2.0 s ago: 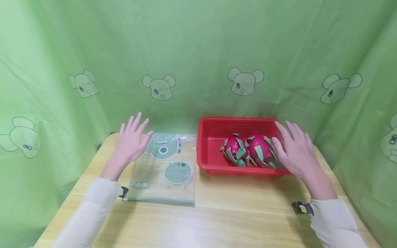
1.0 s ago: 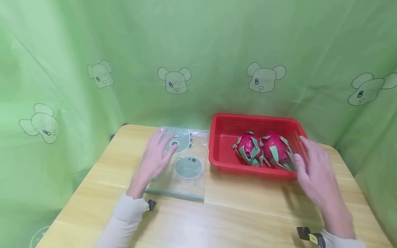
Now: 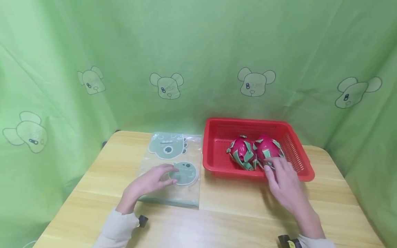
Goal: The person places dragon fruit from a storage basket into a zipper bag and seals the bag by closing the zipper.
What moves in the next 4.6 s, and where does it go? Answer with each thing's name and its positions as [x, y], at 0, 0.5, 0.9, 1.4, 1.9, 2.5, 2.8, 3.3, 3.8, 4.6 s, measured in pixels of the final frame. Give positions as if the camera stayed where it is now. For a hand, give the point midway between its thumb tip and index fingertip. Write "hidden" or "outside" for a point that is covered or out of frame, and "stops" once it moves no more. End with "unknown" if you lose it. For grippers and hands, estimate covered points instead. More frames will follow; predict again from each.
clear zipper bag with green cartoon print: [170, 167] [170, 167] [169, 167] [168, 167] [169, 167] [169, 166] [170, 165] [173, 164] [167, 158] [155, 149]
left hand: [187, 174] [186, 188] [182, 193] [179, 191] [180, 189] [184, 186] [187, 183] [185, 173] [179, 159] [154, 141]
right hand: [273, 163] [267, 169] [265, 171] stops

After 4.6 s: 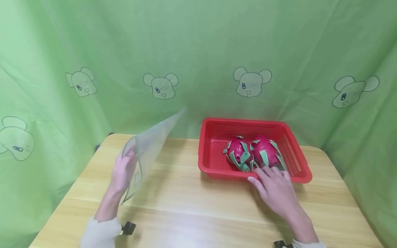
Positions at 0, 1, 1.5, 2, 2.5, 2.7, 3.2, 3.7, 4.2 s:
clear zipper bag with green cartoon print: [147, 152] [124, 149] [112, 148] [126, 153] [142, 156] [144, 157] [147, 159] [152, 162] [159, 166]
left hand: [147, 142] [111, 141] [103, 142] [115, 131] [138, 130] [141, 129] [147, 130] [156, 132] [167, 136]
right hand: [259, 173] [259, 173] [259, 174] [259, 174] [260, 174] [260, 175] [258, 173] [247, 160] [229, 154]

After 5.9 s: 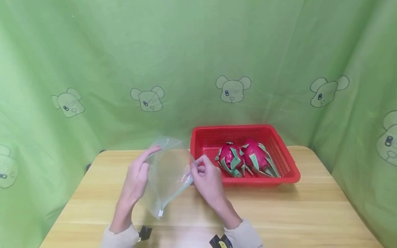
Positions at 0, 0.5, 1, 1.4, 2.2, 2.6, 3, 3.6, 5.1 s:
clear zipper bag with green cartoon print: [166, 176] [153, 172] [151, 169] [149, 164] [156, 165] [149, 165] [147, 167] [147, 164] [135, 161]
left hand: [164, 155] [150, 148] [154, 141] [146, 135] [155, 146] [139, 142] [133, 146] [138, 147] [122, 147]
right hand: [201, 166] [195, 168] [179, 178] [182, 179] [180, 168] [188, 168] [181, 169] [178, 166] [232, 146]

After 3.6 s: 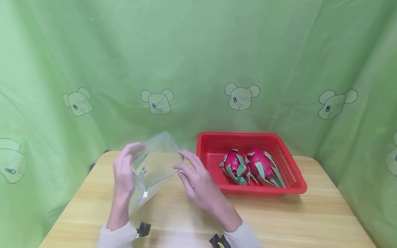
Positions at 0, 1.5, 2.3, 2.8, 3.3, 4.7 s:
clear zipper bag with green cartoon print: [155, 167] [144, 163] [144, 163] [144, 163] [142, 163] [141, 164]
pink dragon fruit: [235, 167] [235, 166] [236, 166] [232, 164] [231, 165] [235, 157]
left hand: [146, 149] [131, 148] stops
right hand: [186, 170] [238, 152] [242, 165] [238, 161] [239, 163] [245, 151]

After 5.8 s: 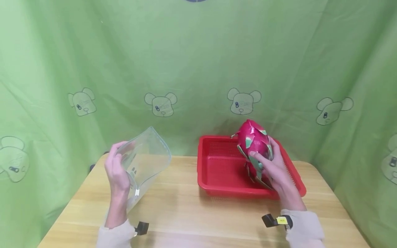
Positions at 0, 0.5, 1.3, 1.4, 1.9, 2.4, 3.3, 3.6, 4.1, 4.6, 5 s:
pink dragon fruit: [254, 145] [265, 139] [281, 135] [285, 136] [287, 137] [287, 139] [285, 141] [281, 142] [277, 142] [272, 143] [266, 144]
left hand: [135, 148] [135, 148] [136, 148] [137, 148] [138, 148] [139, 149] [139, 149] [140, 150] [143, 150] stops
right hand: [269, 143] [278, 142] [292, 142] [295, 142] [297, 142] [299, 143] [298, 143] [296, 145] [295, 143] [291, 145] [285, 146]

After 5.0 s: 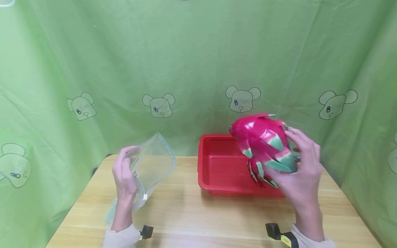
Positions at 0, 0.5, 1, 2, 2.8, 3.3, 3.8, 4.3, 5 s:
pink dragon fruit: [264, 143] [256, 143] [249, 145] [233, 149] [219, 154] [211, 155] [202, 156] [194, 156] [184, 157]
left hand: [143, 153] [143, 153] [145, 152] [145, 152] [145, 152] [146, 152] [147, 152] [150, 153] [153, 153]
right hand: [284, 144] [277, 146] [269, 147] [252, 151] [237, 157] [229, 159] [220, 161] [213, 160] [202, 161]

